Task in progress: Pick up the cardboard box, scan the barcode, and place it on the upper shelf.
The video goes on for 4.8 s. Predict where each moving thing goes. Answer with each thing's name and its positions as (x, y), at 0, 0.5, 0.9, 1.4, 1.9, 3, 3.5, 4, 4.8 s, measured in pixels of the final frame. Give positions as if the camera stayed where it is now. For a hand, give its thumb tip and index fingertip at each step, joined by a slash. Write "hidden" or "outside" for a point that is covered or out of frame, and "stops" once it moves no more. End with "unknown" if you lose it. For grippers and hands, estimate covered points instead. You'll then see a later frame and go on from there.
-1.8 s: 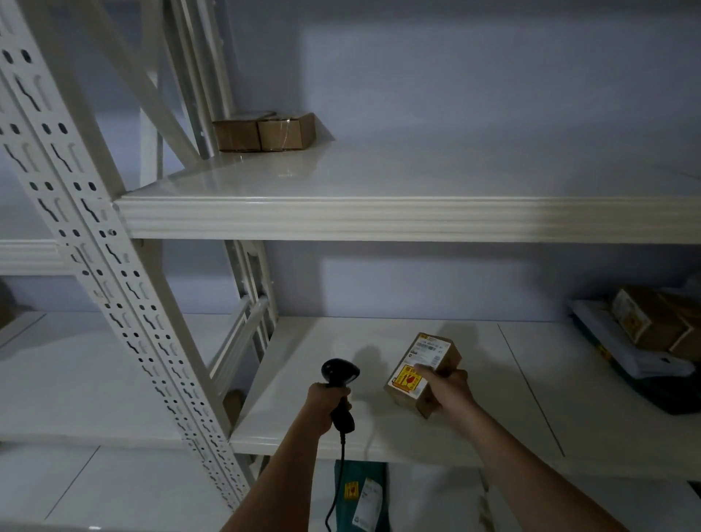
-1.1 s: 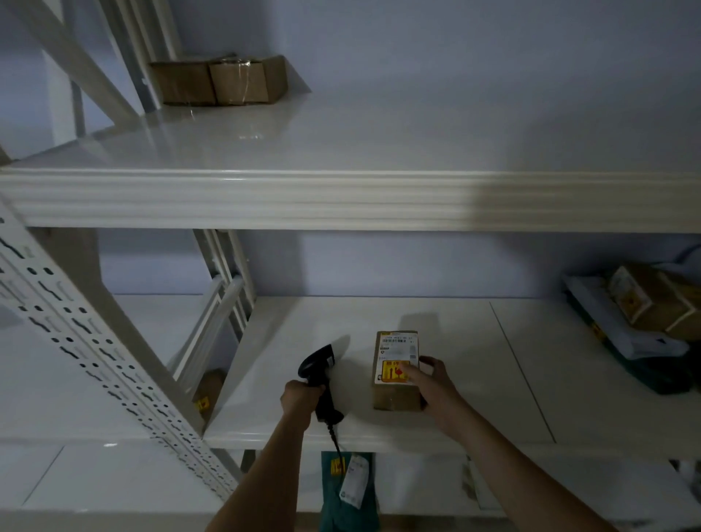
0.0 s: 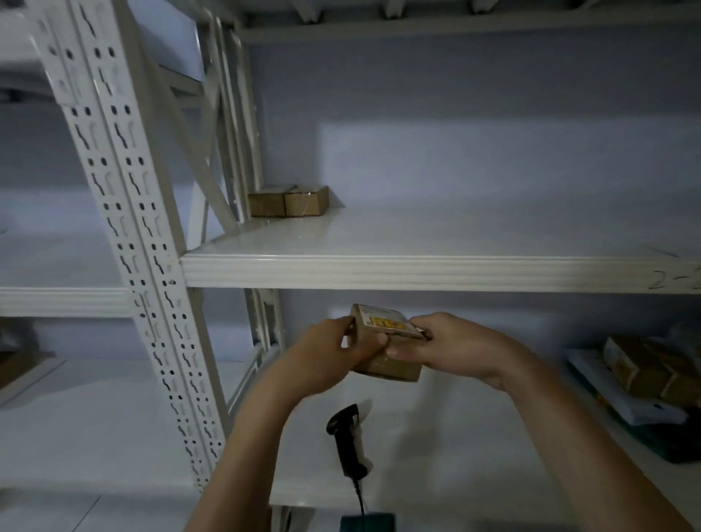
small cardboard box with shipping label: (387, 343) (326, 269) (345, 226) (345, 216) (343, 207) (340, 202) stops
left hand: (383, 328)/(376, 322) (286, 257)/(296, 242) (313, 231)/(309, 204) (310, 219)/(322, 201) (315, 212)/(324, 204) (323, 208)/(328, 185) (379, 205)/(382, 192) (558, 329)/(561, 340) (634, 390)/(633, 397)
right hand: (385, 348)/(387, 347) (287, 276)/(298, 260) (321, 233)/(344, 200) (339, 225)/(349, 212) (339, 218)/(349, 206) (332, 203)/(347, 167) (394, 197)/(391, 183) (603, 345)/(592, 358) outside

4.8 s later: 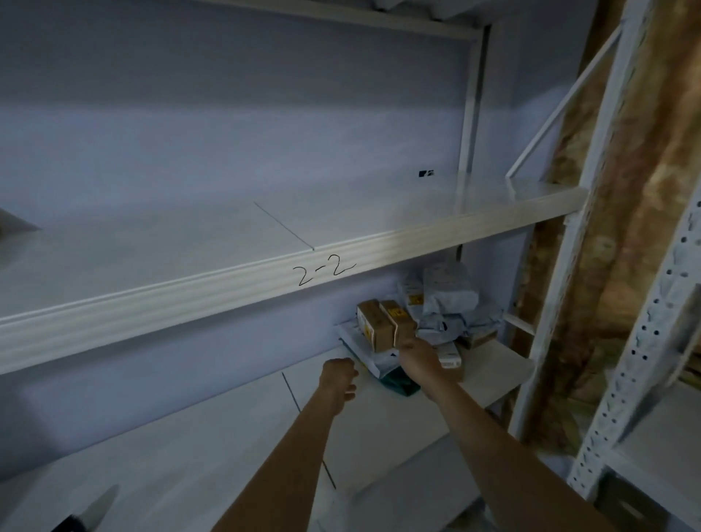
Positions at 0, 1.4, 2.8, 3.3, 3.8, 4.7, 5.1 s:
black handheld barcode scanner: (70, 524) (70, 524) outside outside outside outside outside
small cardboard box with shipping label: (375, 326) (371, 336) (153, 479) (132, 473) (120, 486) (92, 502) (98, 504)
left hand: (351, 365)/(356, 369) (378, 326)/(365, 324) outside outside outside outside outside
right hand: (403, 352)/(396, 352) (363, 317)/(374, 331) (124, 491)/(138, 481) (105, 479)/(116, 475) (77, 499)/(101, 490) outside/(87, 489) outside/(99, 488)

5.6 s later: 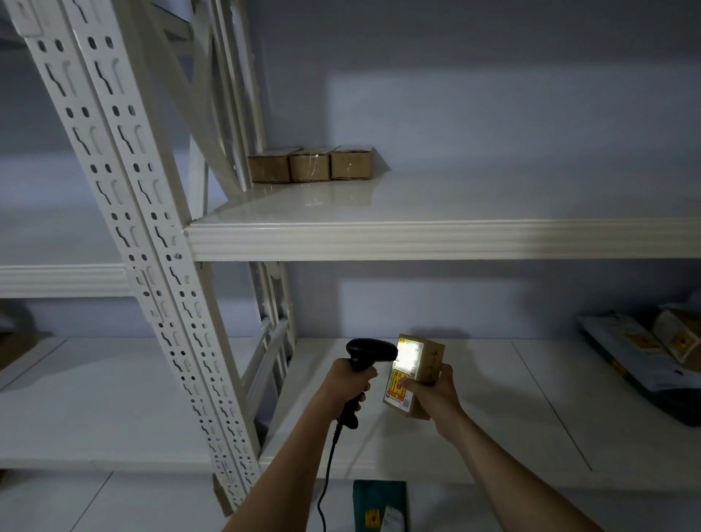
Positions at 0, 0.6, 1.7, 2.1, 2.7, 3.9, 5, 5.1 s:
black handheld barcode scanner: (359, 376) (361, 369) (354, 362) (353, 361) (351, 361) (347, 388) (353, 432) (353, 432)
small cardboard box with shipping label: (414, 376) (411, 372) (407, 368) (406, 368) (406, 367) (409, 376) (428, 371) (428, 363)
left hand: (373, 373)/(373, 378) (374, 367)/(374, 372) (370, 367)/(366, 368) (368, 367)/(365, 367) (368, 365)/(363, 365) (354, 398)/(352, 390) (372, 371)/(376, 363) (404, 344)/(405, 341)
right hand: (402, 383)/(426, 366) (401, 379)/(423, 364) (398, 373)/(418, 358) (396, 375)/(416, 359) (395, 373)/(416, 358) (401, 380)/(419, 369) (434, 361)/(441, 353) (434, 350)/(438, 343)

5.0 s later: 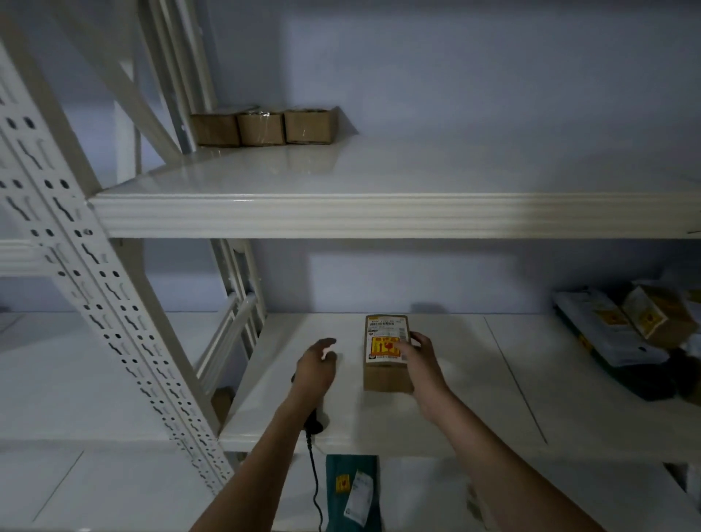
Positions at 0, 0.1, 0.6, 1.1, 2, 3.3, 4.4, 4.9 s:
small cardboard box with shipping label: (387, 352) (383, 343) (387, 280) (401, 171) (374, 143) (357, 128) stops
left hand: (329, 352)/(335, 343) (357, 326)/(362, 322) (369, 321)/(365, 270) (360, 183)/(344, 116) (352, 125)/(356, 117) (342, 108)/(341, 78) outside (662, 302)/(671, 310)
right hand: (393, 342)/(402, 333) (391, 331)/(398, 324) (377, 311)/(385, 266) (392, 188)/(400, 118) (383, 142)/(389, 123) (379, 113)/(395, 69) outside outside

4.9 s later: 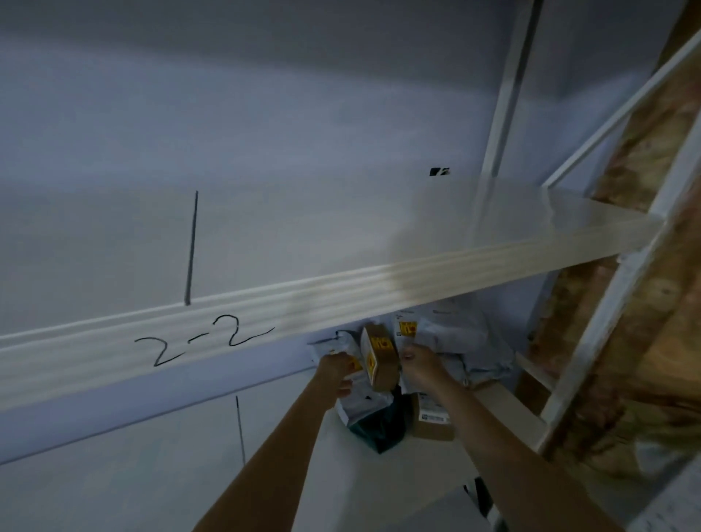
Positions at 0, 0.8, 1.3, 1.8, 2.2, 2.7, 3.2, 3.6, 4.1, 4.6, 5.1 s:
small cardboard box with shipping label: (379, 356) (374, 354) (340, 368) (213, 436) outside outside outside outside outside outside outside
left hand: (353, 357)/(358, 366) (379, 346)/(380, 354) (367, 388)/(335, 353) (206, 457)/(194, 440) outside outside outside outside outside outside outside
right hand: (407, 363)/(409, 367) (382, 349)/(382, 359) (341, 368)/(339, 363) (214, 445)/(212, 440) outside outside outside outside outside outside outside

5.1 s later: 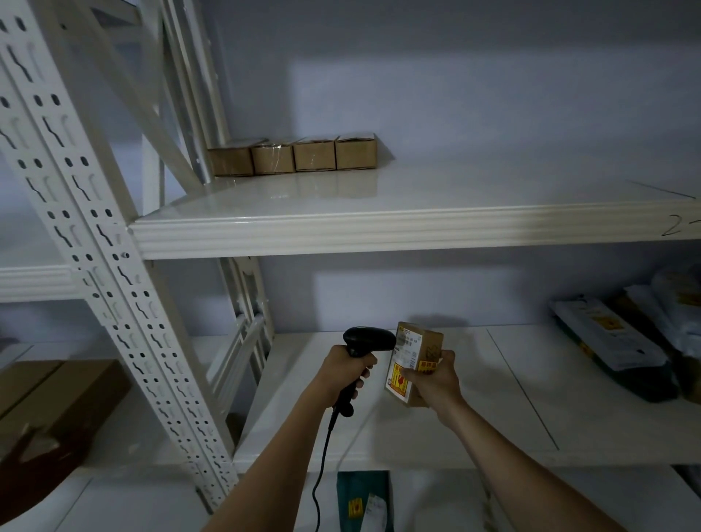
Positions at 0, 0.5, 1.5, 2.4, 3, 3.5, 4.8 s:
black handheld barcode scanner: (357, 365) (349, 376) (322, 406) (352, 407) (407, 408) hidden hidden
small cardboard box with shipping label: (414, 364) (416, 367) (394, 390) (542, 320) (518, 150) (425, 153) (408, 136)
left hand: (374, 361)/(372, 367) (362, 381)/(360, 375) (317, 417)/(316, 420) (532, 311)/(522, 289) (513, 150)/(508, 122) (401, 150)/(404, 144) (496, 124)/(486, 124)
right hand: (403, 371)/(429, 356) (407, 371)/(432, 360) (395, 381)/(407, 382) (530, 303)/(506, 290) (506, 150)/(492, 128) (422, 152)/(419, 139) (507, 127)/(519, 112)

